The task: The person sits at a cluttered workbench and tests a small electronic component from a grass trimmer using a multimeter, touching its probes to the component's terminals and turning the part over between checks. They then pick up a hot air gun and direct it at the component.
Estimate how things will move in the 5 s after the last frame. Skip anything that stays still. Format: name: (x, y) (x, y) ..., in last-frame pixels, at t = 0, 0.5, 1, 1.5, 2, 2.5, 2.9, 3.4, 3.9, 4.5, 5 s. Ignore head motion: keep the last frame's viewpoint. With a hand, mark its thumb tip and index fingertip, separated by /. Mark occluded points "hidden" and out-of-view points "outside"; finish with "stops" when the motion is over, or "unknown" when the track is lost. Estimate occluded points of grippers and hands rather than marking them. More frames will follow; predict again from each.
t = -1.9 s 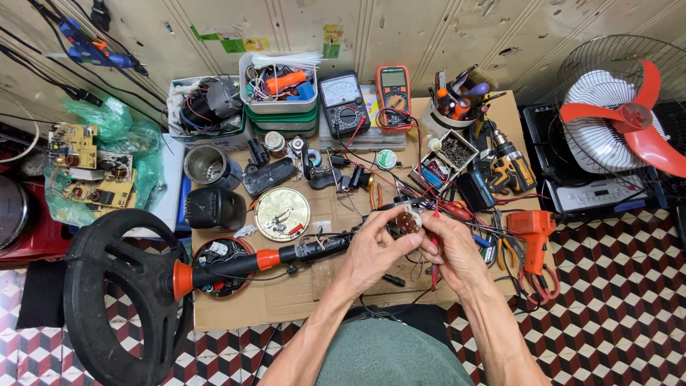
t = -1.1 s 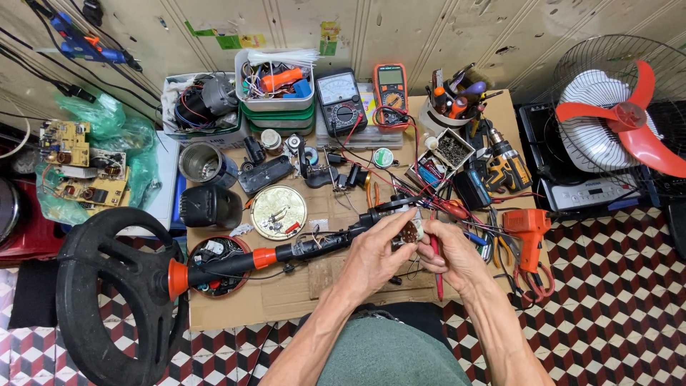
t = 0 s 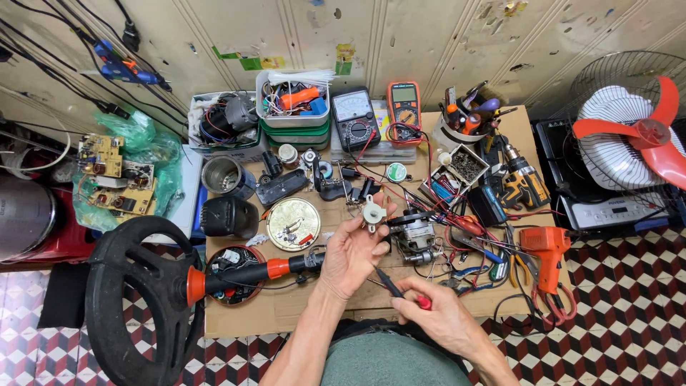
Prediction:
small round brown and white rotary switch: (372, 213) (384, 215) (374, 219) (385, 217) (387, 217) (390, 216) (392, 217) (384, 223) (386, 224) (388, 228) (389, 229)
red multimeter probe: (424, 303) (460, 280) (452, 280) (442, 278) (438, 278) (439, 281) (437, 281) (443, 302) (431, 250) (424, 254) (425, 253)
black multimeter probe: (391, 286) (432, 259) (424, 261) (415, 261) (411, 265) (412, 265) (412, 268) (402, 273) (401, 277) stops
left hand: (360, 217)/(382, 197) (382, 227)/(389, 204) (389, 221)/(387, 211) (385, 227)/(390, 209) (390, 229)/(391, 209) (392, 226)/(395, 209) (396, 227)/(399, 212) (388, 228)/(391, 220) (390, 234)/(389, 215) stops
right hand: (397, 300)/(394, 294) (430, 268)/(422, 259) (423, 266)/(415, 259) (415, 266)/(408, 262) (409, 267)/(404, 263) (411, 270)/(405, 264) (409, 270)/(401, 264) (445, 264)/(432, 254) (434, 243)/(419, 241) (415, 242)/(406, 229) (414, 241)/(405, 228)

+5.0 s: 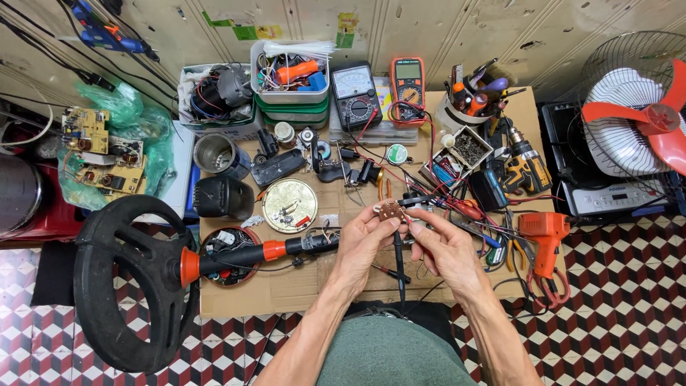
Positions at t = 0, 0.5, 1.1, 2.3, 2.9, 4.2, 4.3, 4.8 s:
small round brown and white rotary switch: (390, 212) (390, 207) (390, 206) (393, 211) (385, 204) (410, 206) stops
left hand: (393, 222)/(393, 201) (394, 217)/(394, 198) (394, 217)/(395, 199) (398, 223)/(397, 201) (389, 212)/(392, 202) (409, 220)/(410, 192) stops
right hand: (416, 226)/(407, 212) (414, 222)/(406, 210) (415, 221)/(405, 210) (407, 219)/(402, 213) (409, 244)/(407, 235) (441, 225)/(441, 209) (441, 224)/(440, 209) (439, 220)/(436, 207)

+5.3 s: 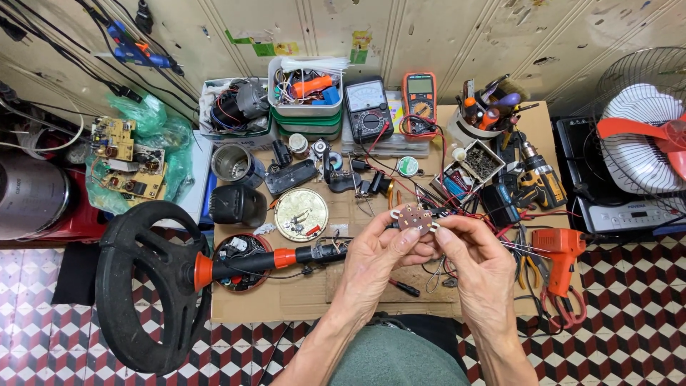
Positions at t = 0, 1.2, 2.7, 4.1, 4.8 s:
right hand: (444, 234)/(443, 221) (446, 233)/(446, 218) (432, 238)/(432, 227) (430, 234)/(433, 219) (422, 237)/(424, 220)

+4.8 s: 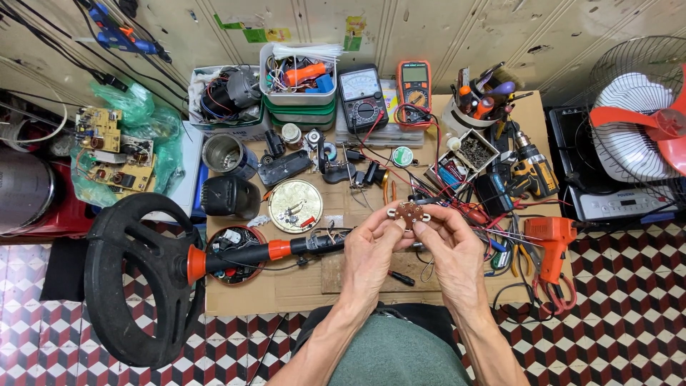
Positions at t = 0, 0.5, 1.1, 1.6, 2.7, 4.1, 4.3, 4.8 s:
right hand: (420, 227)/(422, 210) (418, 225)/(420, 212) (432, 223)/(433, 204) (432, 223)/(430, 211) (427, 221)/(425, 211) (432, 218)/(431, 211) stops

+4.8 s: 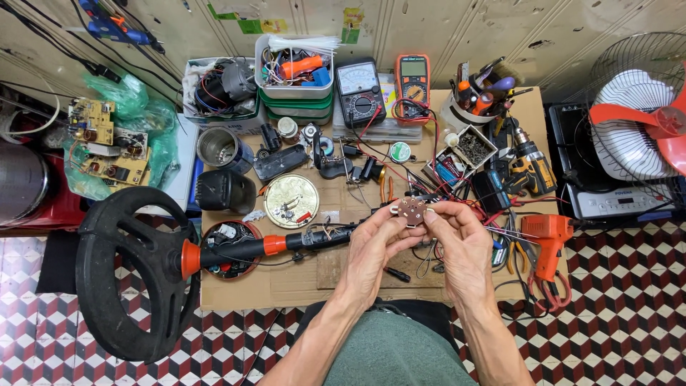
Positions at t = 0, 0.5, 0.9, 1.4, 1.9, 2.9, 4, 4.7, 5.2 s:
small round brown and white rotary switch: (412, 211) (410, 213) (409, 214) (408, 217) (405, 222) (407, 220) (406, 218) (408, 218) (448, 227)
left hand: (399, 217)/(413, 201) (396, 215)/(411, 204) (395, 215)/(411, 206) (402, 216)/(408, 204) (393, 214)/(407, 208) (390, 212)/(408, 208) (388, 209)/(409, 207) (410, 231)/(414, 207) (447, 229)/(449, 223)
right hand: (431, 215)/(430, 208) (429, 217)/(429, 210) (429, 219)/(429, 211) (427, 224)/(427, 214) (423, 230)/(422, 219) (425, 227)/(424, 219) (424, 226)/(423, 220) (425, 229)/(424, 218) (487, 244)/(474, 235)

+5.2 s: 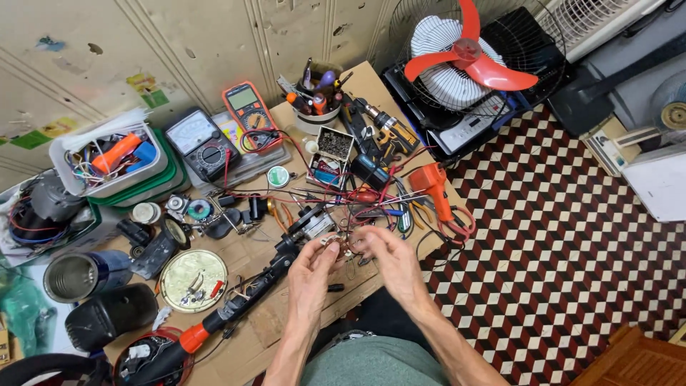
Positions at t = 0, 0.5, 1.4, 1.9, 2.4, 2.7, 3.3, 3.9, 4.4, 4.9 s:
small round brown and white rotary switch: (336, 242) (364, 205) (378, 197) (379, 200) (368, 221) (360, 228) (345, 238) (349, 241) stops
orange soldering heat gun: (431, 186) (434, 187) (513, 135) (560, 132) (471, 186) (461, 195) (449, 202) (450, 201) (451, 205) (451, 207)
left hand: (333, 245)/(336, 237) (363, 206)/(353, 190) (373, 198)/(371, 189) (382, 203)/(379, 193) (370, 225)/(361, 214) (363, 229)/(357, 219) (354, 235)/(340, 221) (359, 237)/(342, 230) (358, 240)/(343, 232) (360, 243)/(340, 234)
right hand: (375, 237)/(364, 234) (442, 211)/(448, 207) (544, 153)/(513, 172) (508, 159)/(510, 125) (445, 221)/(440, 180) (438, 230)/(434, 195) (424, 237)/(417, 222) (427, 236)/(414, 212) (426, 240)/(411, 217) (425, 245)/(412, 226)

